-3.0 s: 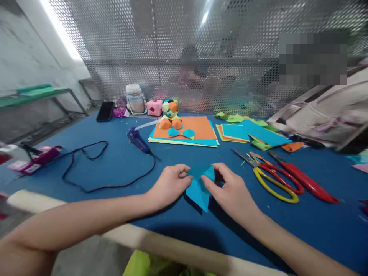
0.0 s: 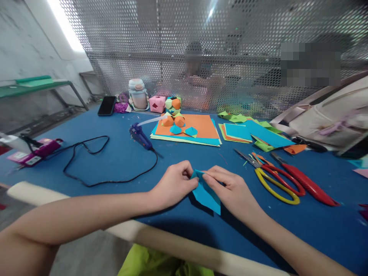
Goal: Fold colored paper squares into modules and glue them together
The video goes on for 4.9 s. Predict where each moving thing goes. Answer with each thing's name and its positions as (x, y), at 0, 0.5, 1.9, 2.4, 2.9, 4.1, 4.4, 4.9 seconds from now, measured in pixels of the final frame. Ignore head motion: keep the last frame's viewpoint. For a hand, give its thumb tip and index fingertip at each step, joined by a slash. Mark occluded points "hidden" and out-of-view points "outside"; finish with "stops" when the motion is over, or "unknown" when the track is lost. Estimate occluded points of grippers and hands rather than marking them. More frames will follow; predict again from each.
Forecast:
blue folded paper module: (205, 192) (205, 193) (205, 201) (206, 202) (202, 187) (203, 185) (202, 188) (202, 166)
left hand: (196, 180)/(189, 180) (199, 180)/(192, 180) (200, 185)/(191, 185) (201, 188)/(200, 190) (199, 178)/(202, 182) (199, 176)/(199, 183) (193, 184)/(197, 185) (199, 168)/(190, 168)
right hand: (205, 176)/(196, 181) (205, 178)/(195, 179) (203, 181)/(197, 182) (204, 184)/(197, 185) (204, 179)/(198, 174) (205, 177)/(204, 185) (206, 184)/(202, 189) (199, 176)/(204, 178)

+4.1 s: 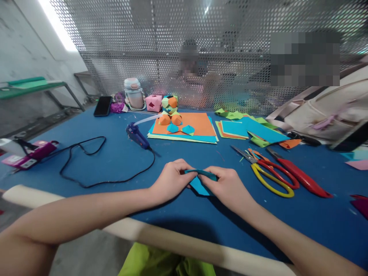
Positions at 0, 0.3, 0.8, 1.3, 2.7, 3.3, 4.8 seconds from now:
blue folded paper module: (200, 182) (198, 185) (199, 163) (198, 168) (195, 169) (196, 173) (195, 179)
left hand: (196, 173)/(196, 181) (190, 181)/(194, 182) (195, 165)/(187, 166) (201, 174)/(200, 171) (202, 171)/(200, 173) (200, 177)/(202, 180) (194, 177)/(197, 180)
right hand: (202, 174)/(201, 182) (202, 181)/(199, 185) (196, 173)/(201, 175) (200, 177)/(200, 183) (198, 174)/(202, 179) (202, 171)/(204, 172) (202, 175)/(194, 172)

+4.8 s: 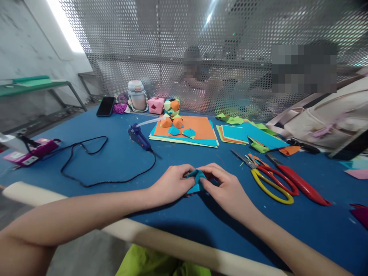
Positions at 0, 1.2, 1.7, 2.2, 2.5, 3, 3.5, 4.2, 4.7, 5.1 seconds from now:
blue folded paper module: (196, 182) (194, 182) (196, 184) (197, 190) (199, 191) (194, 183) (196, 181) (194, 179) (200, 174) (200, 174)
left hand: (195, 180)/(197, 182) (193, 179)/(199, 180) (194, 182)/(199, 183) (196, 184)/(200, 190) (195, 186)/(196, 193) (195, 180)/(194, 182) (194, 177)/(193, 182) (191, 174)/(193, 177) (198, 180)/(200, 166) (194, 174)/(199, 176)
right hand: (203, 178)/(195, 174) (202, 178)/(196, 172) (202, 177)/(199, 180) (201, 180)/(196, 178) (203, 176)/(198, 182) (202, 177)/(204, 186) (201, 177)/(209, 190) (203, 174)/(211, 194) (202, 174)/(204, 173) (200, 172)/(202, 173)

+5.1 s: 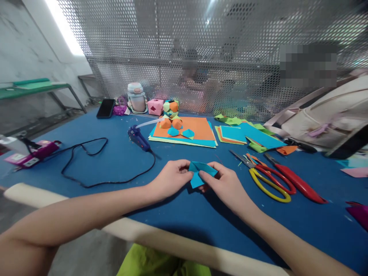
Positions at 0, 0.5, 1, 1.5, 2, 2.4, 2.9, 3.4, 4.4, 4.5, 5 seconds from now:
blue folded paper module: (199, 173) (195, 177) (195, 180) (197, 185) (199, 189) (195, 180) (195, 180) (194, 180) (198, 182) (198, 182) (197, 179)
left hand: (193, 174)/(198, 176) (194, 168)/(190, 180) (195, 171)/(185, 182) (195, 176)/(187, 188) (195, 179)/(190, 189) (195, 171)/(191, 181) (196, 172)/(191, 182) (196, 170)/(184, 180) (192, 177)/(193, 178) (193, 178)/(193, 179) (192, 177)/(196, 168)
right hand: (199, 172)/(201, 173) (202, 170)/(197, 174) (201, 171)/(196, 176) (200, 173)/(197, 176) (201, 174)/(199, 179) (200, 174)/(206, 187) (201, 176)/(206, 189) (202, 174)/(202, 186) (199, 174)/(200, 180) stops

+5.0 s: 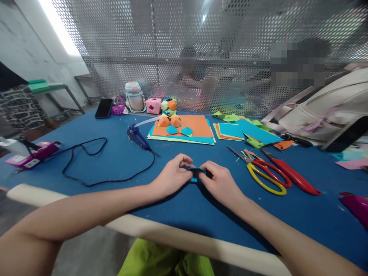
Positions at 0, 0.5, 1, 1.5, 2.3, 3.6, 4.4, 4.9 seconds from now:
blue folded paper module: (195, 175) (193, 174) (191, 174) (185, 166) (179, 139) stops
left hand: (191, 174)/(194, 165) (191, 172)/(202, 170) (191, 171)/(197, 168) (185, 161)/(189, 162) (177, 147)/(169, 132) (174, 154)/(176, 134) (180, 167)/(197, 159) (220, 140)/(219, 142)
right hand: (200, 172)/(199, 177) (200, 171)/(200, 180) (199, 171)/(203, 182) (199, 174)/(196, 177) (198, 183)/(196, 184) (229, 136)/(228, 130) (236, 131)/(233, 130) (236, 129)/(235, 132)

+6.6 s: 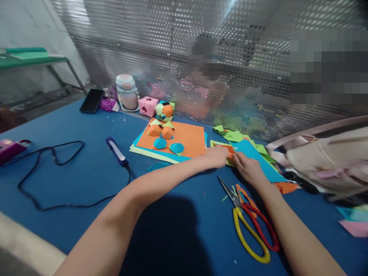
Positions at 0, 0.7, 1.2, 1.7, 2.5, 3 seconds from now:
left hand: (223, 159)/(224, 159) (220, 158)/(226, 158) (222, 169)/(228, 161) (219, 181)/(221, 177) (217, 180)/(217, 178) (217, 178)/(215, 176)
right hand: (234, 157)/(232, 159) (232, 159)/(230, 161) (225, 166)/(221, 165) stops

